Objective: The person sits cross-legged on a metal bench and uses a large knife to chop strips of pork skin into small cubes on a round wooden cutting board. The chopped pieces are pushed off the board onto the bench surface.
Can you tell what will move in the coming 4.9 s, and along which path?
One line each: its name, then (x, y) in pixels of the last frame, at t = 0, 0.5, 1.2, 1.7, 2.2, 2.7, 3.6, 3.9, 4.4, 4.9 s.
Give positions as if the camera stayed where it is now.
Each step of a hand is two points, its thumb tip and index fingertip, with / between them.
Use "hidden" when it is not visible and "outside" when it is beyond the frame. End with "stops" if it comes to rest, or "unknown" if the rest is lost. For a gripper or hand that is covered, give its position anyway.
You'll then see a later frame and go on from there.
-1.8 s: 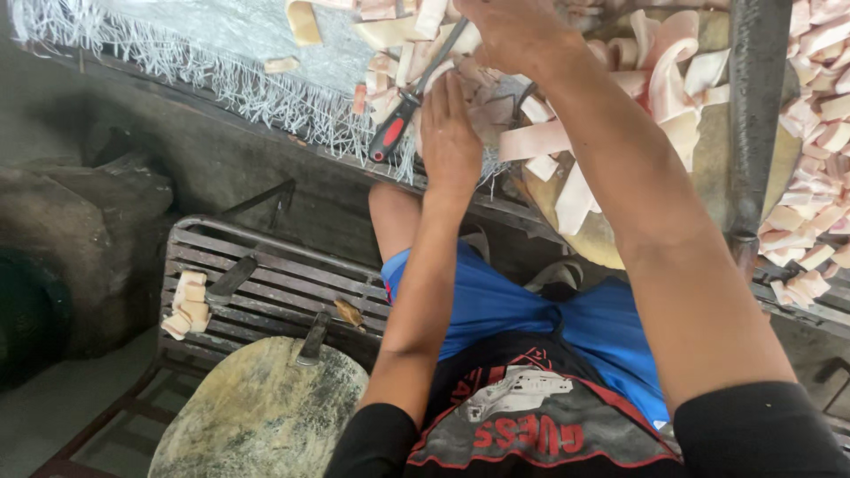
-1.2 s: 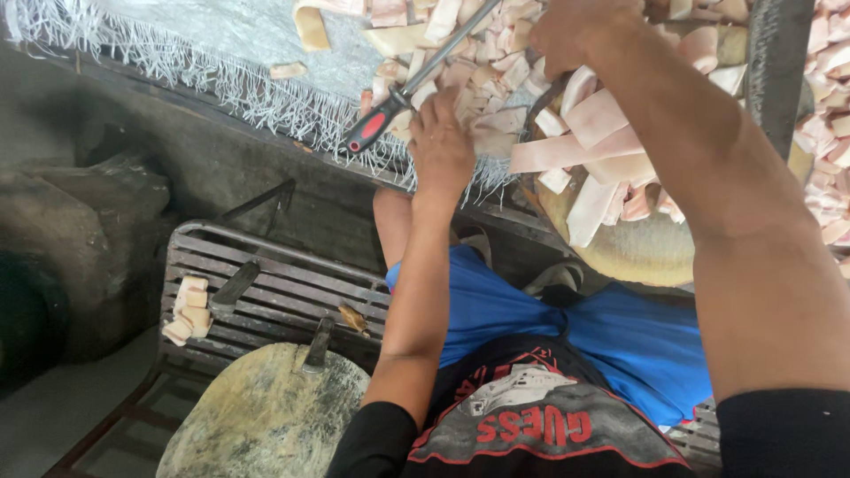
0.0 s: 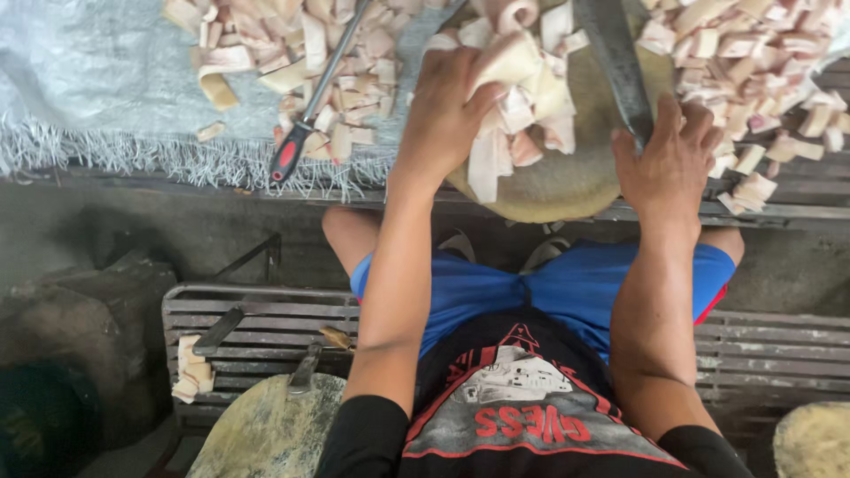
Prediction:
large long-bladed knife: (619, 69) (663, 116) (739, 145) (711, 154) (713, 160) (716, 175) (650, 159) (653, 156) (606, 165) (725, 168)
pale pork skin strip: hidden (587, 89) (602, 130) (596, 139) (594, 144) (626, 116) (610, 147) (617, 145) hidden hidden
left hand: (495, 94)/(477, 70) (571, 80)/(562, 50) (562, 147)/(564, 125) (563, 148)/(564, 131) (574, 153)/(571, 136) (586, 138)/(579, 113) (590, 155)/(595, 136) (567, 133)/(586, 103) (509, 75)/(517, 47) unknown
right hand: (619, 141)/(662, 102) (648, 201)/(659, 185) (703, 249)/(751, 219) (683, 267)/(721, 238) (674, 268)/(711, 241) (687, 274)/(727, 248) (655, 265)/(677, 231) (652, 271)/(676, 239) (635, 262)/(654, 229) (696, 248)/(730, 215)

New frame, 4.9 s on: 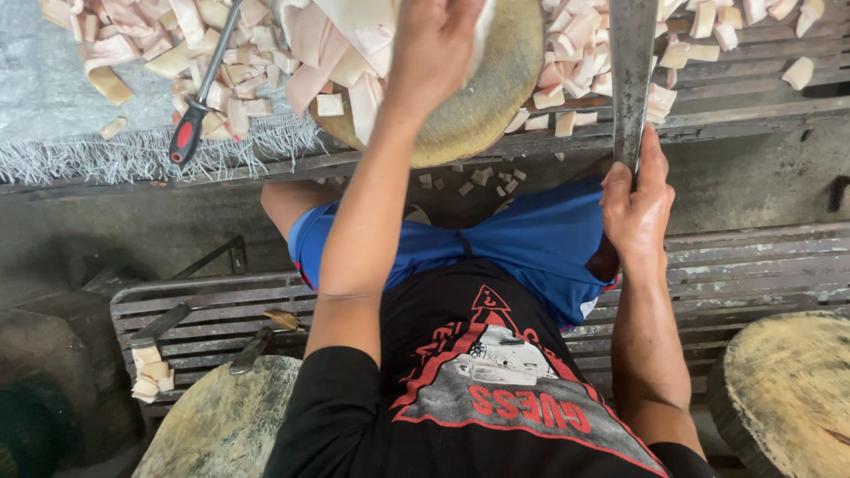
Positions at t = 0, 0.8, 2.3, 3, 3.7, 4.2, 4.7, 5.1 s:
large long-bladed knife: (631, 73) (562, 76) (568, 79) (519, 87) (575, 72) (564, 65) (529, 89) (600, 79)
short pork skin strip: hidden hidden hidden hidden hidden outside (425, 8) (507, 106)
right hand: (623, 170)/(649, 125) (591, 187)/(605, 144) (589, 192)/(604, 151) (565, 205)/(574, 162) (593, 187)/(608, 146) (594, 188)/(606, 144) (581, 209)/(587, 166) (608, 179)/(635, 135)

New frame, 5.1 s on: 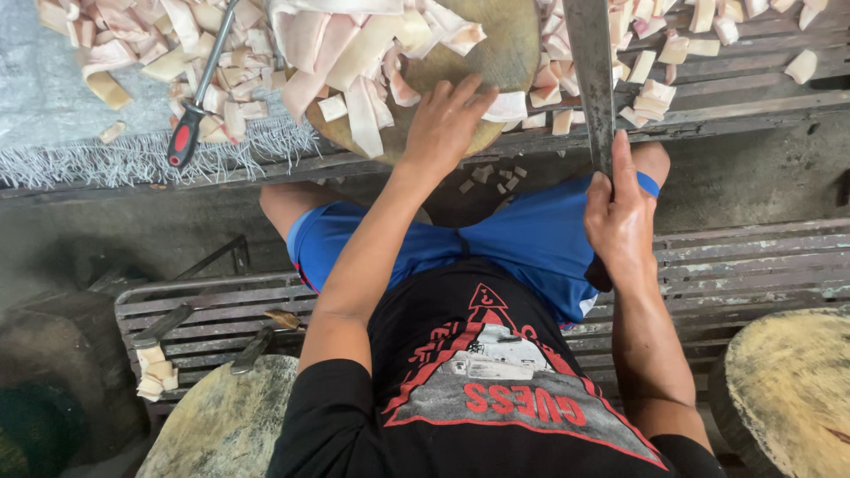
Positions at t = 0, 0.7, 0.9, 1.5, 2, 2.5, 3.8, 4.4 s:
large long-bladed knife: (595, 80) (592, 99) (519, 111) (512, 114) (518, 106) (597, 64) (524, 110) (527, 113)
short pork skin strip: (502, 108) (478, 126) (481, 121) (483, 119) (470, 119) hidden hidden hidden
left hand: (470, 118)/(491, 90) (457, 156)/(455, 116) (456, 148)/(455, 116) (473, 131)/(467, 102) (463, 138)/(448, 103) (352, 78)/(338, 39) (451, 142)/(454, 106) (463, 132)/(468, 104)
right hand: (604, 179)/(630, 136) (599, 222)/(620, 185) (567, 230)/(574, 190) (566, 230)/(568, 188) (561, 231)/(565, 192) (617, 180)/(629, 138) (572, 236)/(579, 194) (571, 235)/(576, 197)

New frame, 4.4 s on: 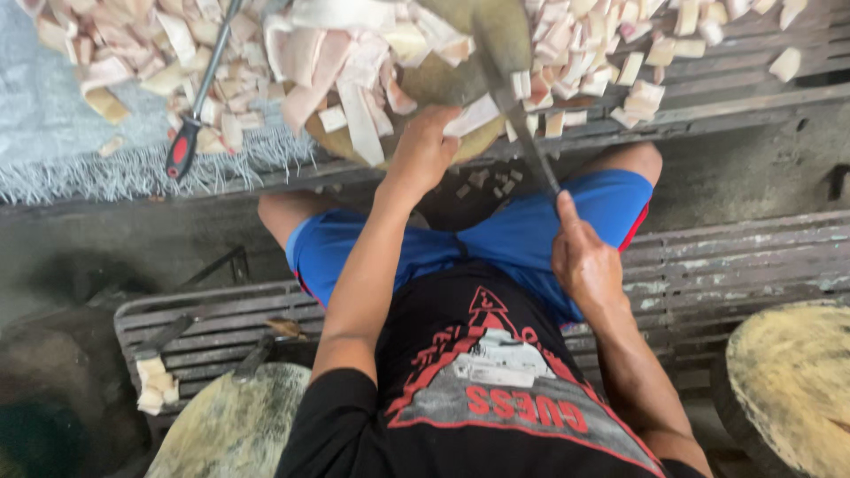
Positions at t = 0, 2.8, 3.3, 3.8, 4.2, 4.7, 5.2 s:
large long-bladed knife: (514, 113) (630, 74) (615, 73) (599, 83) (576, 77) (591, 74) (584, 74)
long white pork skin strip: hidden outside (469, 89) (472, 100) (471, 103) (471, 94) (476, 94)
left hand: (452, 134)/(456, 105) outside (435, 133)/(423, 95) (437, 132)/(434, 102) (442, 133)/(439, 100) (450, 128)/(450, 97) (462, 126)/(456, 94)
right hand: (563, 233)/(566, 195) (612, 175)/(640, 125) (614, 180)/(642, 143) (602, 188)/(628, 149) (593, 194)/(611, 154) (590, 188)/(616, 153) (578, 191)/(607, 154)

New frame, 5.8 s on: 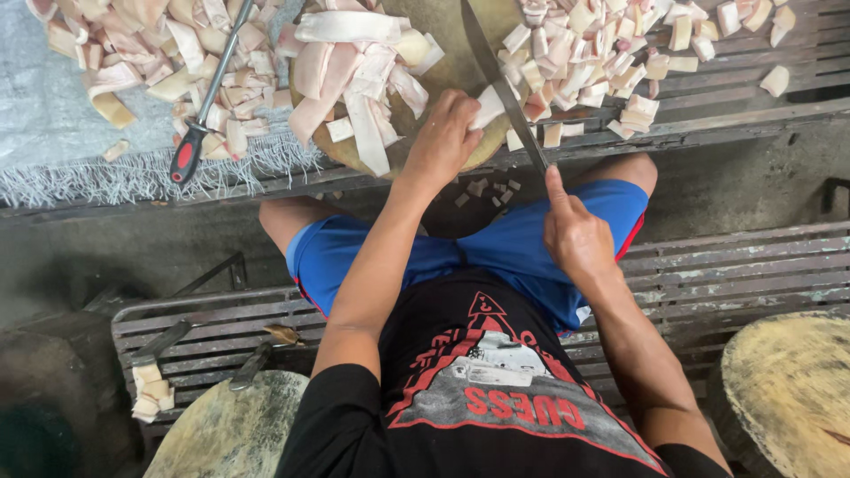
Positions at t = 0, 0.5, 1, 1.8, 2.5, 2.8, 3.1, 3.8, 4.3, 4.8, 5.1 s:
large long-bladed knife: (506, 96) (500, 104) (522, 108) (576, 64) (574, 90) (562, 85) (561, 95) (500, 103) (509, 101) (522, 109) (521, 104)
pale pork skin strip: hidden hidden hidden (370, 49) (481, 99) (479, 98) (473, 108) (475, 101) (472, 104) (474, 101) hidden
left hand: (479, 136)/(476, 110) (483, 133)/(478, 113) (481, 137)/(469, 105) (363, 35)/(362, 20) (461, 112)/(456, 99) (446, 115)/(441, 93) (439, 116)/(441, 106) (454, 109)/(452, 100) (459, 109)/(455, 102) (374, 41)/(350, 7) (372, 6)/outside
right hand: (553, 213)/(555, 168) (550, 221)/(553, 176) (555, 233)/(563, 189) (600, 173)/(607, 137) (587, 189)/(607, 148) (580, 200)/(594, 166) (581, 209)/(595, 172) (551, 217)/(552, 173) (554, 221)/(559, 180) (558, 224)/(565, 186) (567, 215)/(570, 176)

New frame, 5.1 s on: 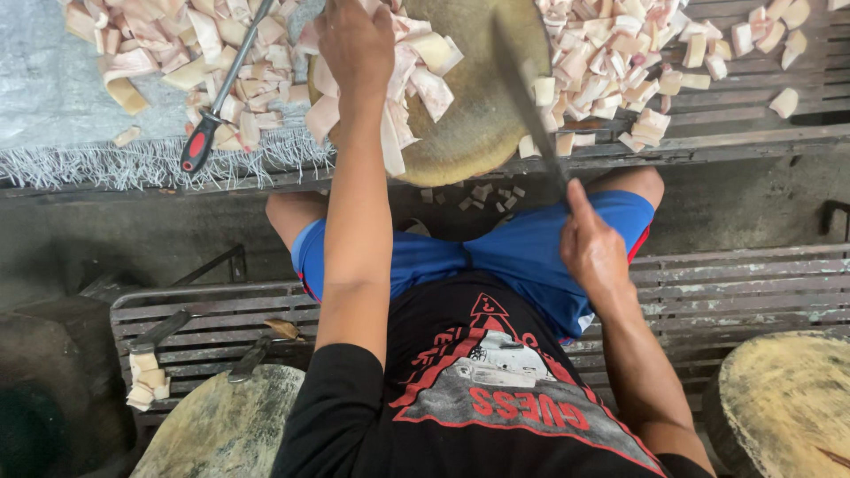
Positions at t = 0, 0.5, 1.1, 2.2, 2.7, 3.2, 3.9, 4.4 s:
large long-bladed knife: (529, 109) (580, 89) (595, 105) (482, 174) (469, 144) (458, 160) (483, 159) (552, 125)
long curled pork skin strip: hidden (466, 16) (461, 84) (456, 174) (443, 139) (436, 167) (347, 81) (403, 59)
left hand: (382, 9)/outside outside (455, 96)/(449, 73) (438, 204)/(433, 202) (414, 142)/(400, 150) (416, 203)/(405, 213) (363, 87)/(338, 64) (448, 102)/(471, 72)
right hand: (571, 220)/(575, 182) (592, 188)/(608, 148) (597, 201)/(619, 159) (540, 274)/(539, 241) (537, 241)/(532, 204) (526, 257)/(520, 218) (554, 256)/(546, 219) (577, 222)/(589, 183)

